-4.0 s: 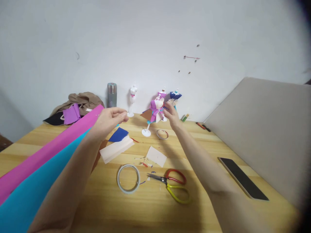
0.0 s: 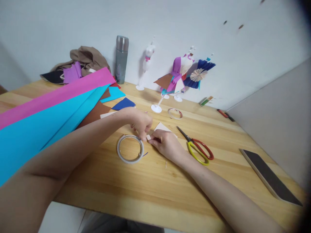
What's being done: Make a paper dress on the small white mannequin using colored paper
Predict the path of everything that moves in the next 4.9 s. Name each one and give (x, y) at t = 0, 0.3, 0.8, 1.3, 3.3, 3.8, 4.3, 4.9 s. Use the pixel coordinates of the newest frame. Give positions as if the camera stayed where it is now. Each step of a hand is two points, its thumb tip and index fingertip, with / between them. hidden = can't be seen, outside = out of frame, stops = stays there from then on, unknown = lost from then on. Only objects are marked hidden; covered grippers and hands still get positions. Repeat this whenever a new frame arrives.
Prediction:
small pale pink paper piece: (163, 128) (163, 128) (163, 128) (163, 128) (163, 128) (168, 135) (171, 125) (153, 102)
bunch of small paper and tape scraps: (149, 137) (167, 135) (156, 138) (147, 151) hidden hidden hidden hidden
left hand: (143, 140)/(141, 135) (146, 137)/(144, 134) (151, 129)/(142, 130) (151, 122)/(142, 124) (174, 107)/(172, 113) (159, 137)/(165, 135) (167, 122)/(164, 124) (151, 100)/(150, 101)
right hand: (150, 139)/(150, 143) (162, 136)/(165, 137) (161, 142)/(165, 147) (147, 155)/(147, 156) unknown

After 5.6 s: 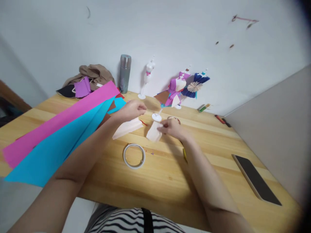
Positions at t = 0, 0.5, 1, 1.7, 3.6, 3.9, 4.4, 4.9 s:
small white mannequin in purple multicolored paper dress: (172, 95) (172, 95) (172, 95) (172, 95) (161, 102) stops
small pale pink paper piece: (155, 132) (154, 144) stops
long pale pink paper piece: (128, 129) (128, 129) (128, 129) (139, 130) (138, 133) stops
dark blue paper piece: (131, 114) (131, 114) (132, 114) (140, 113) (131, 118) stops
thin red paper strips: (144, 122) (155, 119) (170, 131) stops
left hand: (143, 113)/(145, 114) (132, 119)/(134, 121) (129, 118)/(129, 117) (135, 109)/(131, 113) unknown
right hand: (156, 125)/(160, 127) (152, 121)/(151, 123) (157, 128)/(156, 128) (156, 117)/(157, 118) (151, 108)/(151, 106) (150, 111)/(150, 108) stops

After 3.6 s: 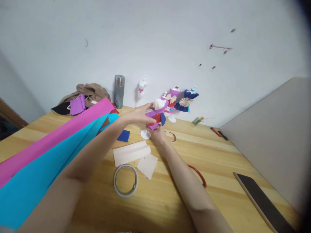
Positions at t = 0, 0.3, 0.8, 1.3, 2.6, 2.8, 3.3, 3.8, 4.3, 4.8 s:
right hand: (146, 124)/(146, 121) (144, 126)/(145, 123) (145, 127)/(145, 126) (145, 127)/(146, 126) (146, 128)/(146, 128) (147, 129)/(147, 129) (155, 135)/(155, 133) (166, 116)/(166, 109) (156, 117)/(156, 112) (165, 113)/(160, 114)

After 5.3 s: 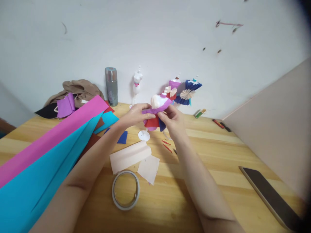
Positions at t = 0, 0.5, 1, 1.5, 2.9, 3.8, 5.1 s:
small white mannequin in purple multicolored paper dress: (155, 116) (157, 116) (156, 116) (156, 116) (155, 116) (154, 117) (144, 106)
scissors with red and yellow handles: (175, 153) (175, 153) (175, 153) (175, 153) (175, 153) (175, 153) (190, 170)
left hand: (154, 116)/(157, 111) (143, 111)/(142, 111) (143, 114)/(139, 117) (142, 114)/(142, 114) (137, 116)/(138, 117) (142, 109)/(136, 114) (143, 97)/(141, 101)
right hand: (157, 112)/(157, 107) (160, 111)/(160, 107) (160, 111)/(161, 108) (159, 112)/(160, 109) (158, 112)/(159, 109) (159, 113)/(160, 107) (192, 172)/(186, 163)

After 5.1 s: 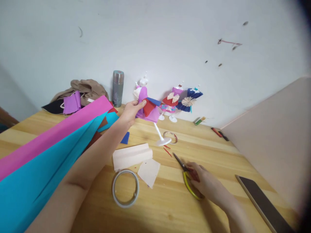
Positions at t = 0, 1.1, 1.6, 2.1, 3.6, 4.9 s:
small white mannequin in purple multicolored paper dress: (149, 109) (148, 102) (152, 98) (141, 112) (144, 94) (149, 100)
scissors with red and yellow handles: (189, 174) (186, 165) (188, 149) (188, 139) (154, 133) (152, 134)
left hand: (149, 100)/(146, 104) (146, 95)/(145, 98) (151, 95)/(148, 98) (146, 103)/(146, 107) (146, 91)/(140, 97) (149, 95)/(139, 103)
right hand: (190, 176)/(185, 167) (186, 168)/(179, 158) (189, 145)/(183, 147) (178, 146)/(185, 132) (156, 126)/(150, 126) (156, 126)/(148, 127)

